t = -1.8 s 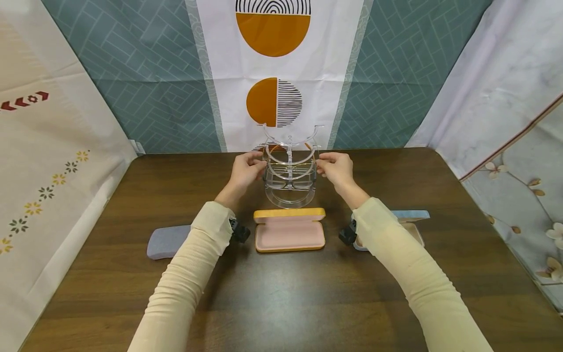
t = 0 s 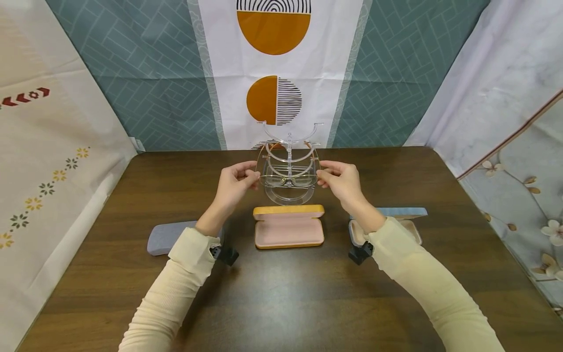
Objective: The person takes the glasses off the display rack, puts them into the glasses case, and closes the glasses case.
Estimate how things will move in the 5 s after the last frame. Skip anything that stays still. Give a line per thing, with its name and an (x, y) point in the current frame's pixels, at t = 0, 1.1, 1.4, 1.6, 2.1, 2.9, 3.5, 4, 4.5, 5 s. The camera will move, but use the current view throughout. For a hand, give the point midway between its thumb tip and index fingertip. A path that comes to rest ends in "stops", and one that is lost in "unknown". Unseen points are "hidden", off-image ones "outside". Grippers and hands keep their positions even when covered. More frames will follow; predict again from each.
gold wire-frame glasses: (289, 179) (287, 198) (288, 202) (288, 203) (288, 205) (289, 207) stops
left hand: (256, 168) (252, 187) (253, 190) (254, 192) (257, 198) (260, 202) stops
right hand: (315, 167) (316, 184) (317, 185) (317, 186) (318, 189) (319, 190) (318, 192) (316, 197) (313, 198) (311, 199)

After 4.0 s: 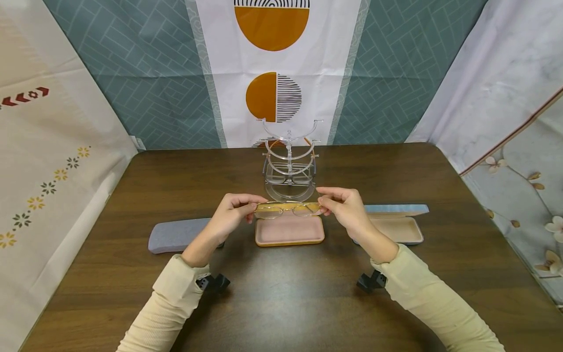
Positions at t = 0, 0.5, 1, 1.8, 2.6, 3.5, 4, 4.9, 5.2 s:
gold wire-frame glasses: (288, 208) (287, 209) (287, 209) (287, 210) (286, 209) (288, 217) (289, 225) stops
left hand: (258, 203) (258, 203) (258, 203) (258, 204) (255, 211) (255, 220) (256, 224) (259, 227) (260, 228)
right hand: (315, 195) (312, 195) (310, 197) (311, 201) (312, 203) (314, 214) (314, 220) stops

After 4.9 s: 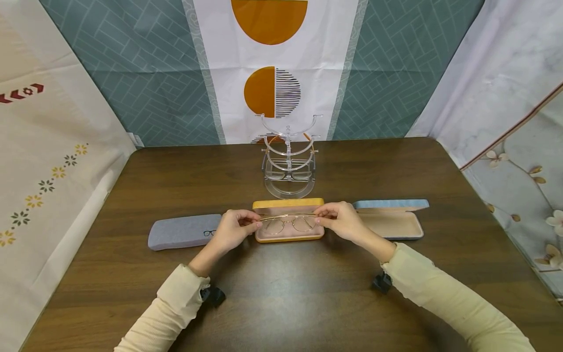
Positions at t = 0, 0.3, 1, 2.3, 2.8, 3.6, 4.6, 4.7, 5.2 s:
left hand: (258, 224) (259, 225) (260, 225) (259, 223) (250, 204) (262, 202) (263, 211) (262, 212) (262, 217)
right hand: (312, 218) (312, 220) (312, 221) (316, 220) (322, 203) (311, 200) (312, 208) (312, 210) (312, 214)

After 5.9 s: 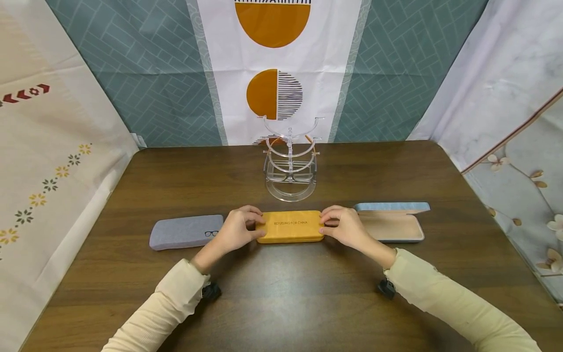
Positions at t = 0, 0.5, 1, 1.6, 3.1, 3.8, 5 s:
left hand: (263, 229) (262, 225) (260, 210) (258, 188) (260, 159) (261, 160) (260, 168)
right hand: (316, 229) (317, 225) (317, 212) (316, 188) (313, 159) (312, 159) (317, 166)

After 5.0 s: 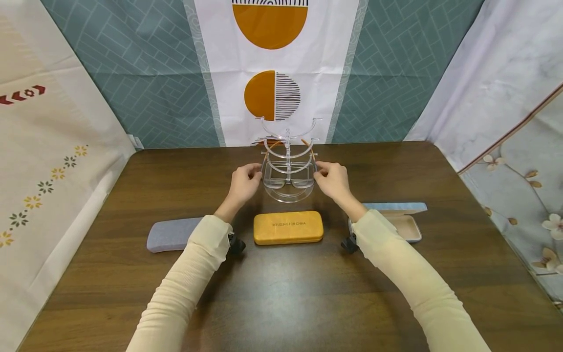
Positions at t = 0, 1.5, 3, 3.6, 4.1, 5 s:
dark-framed glasses with orange temple tips: (289, 181) (289, 202) (289, 218) stops
left hand: (258, 169) (256, 189) (259, 205) (261, 209) (260, 212) (259, 208)
right hand: (315, 167) (319, 188) (317, 199) stops

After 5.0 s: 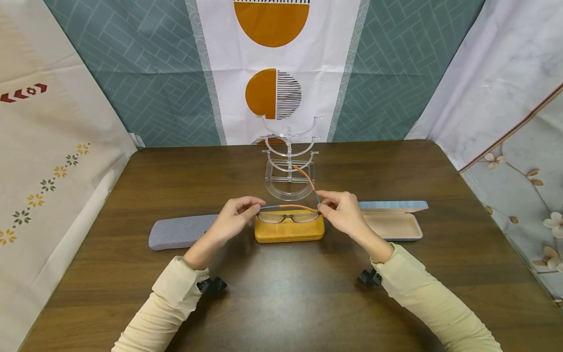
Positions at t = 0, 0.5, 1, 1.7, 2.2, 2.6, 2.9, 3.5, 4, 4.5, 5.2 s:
right hand: (315, 199) (316, 198) (315, 197) (312, 198) (310, 200) (309, 202) (308, 203) (307, 205) (307, 207) (309, 204) (316, 210)

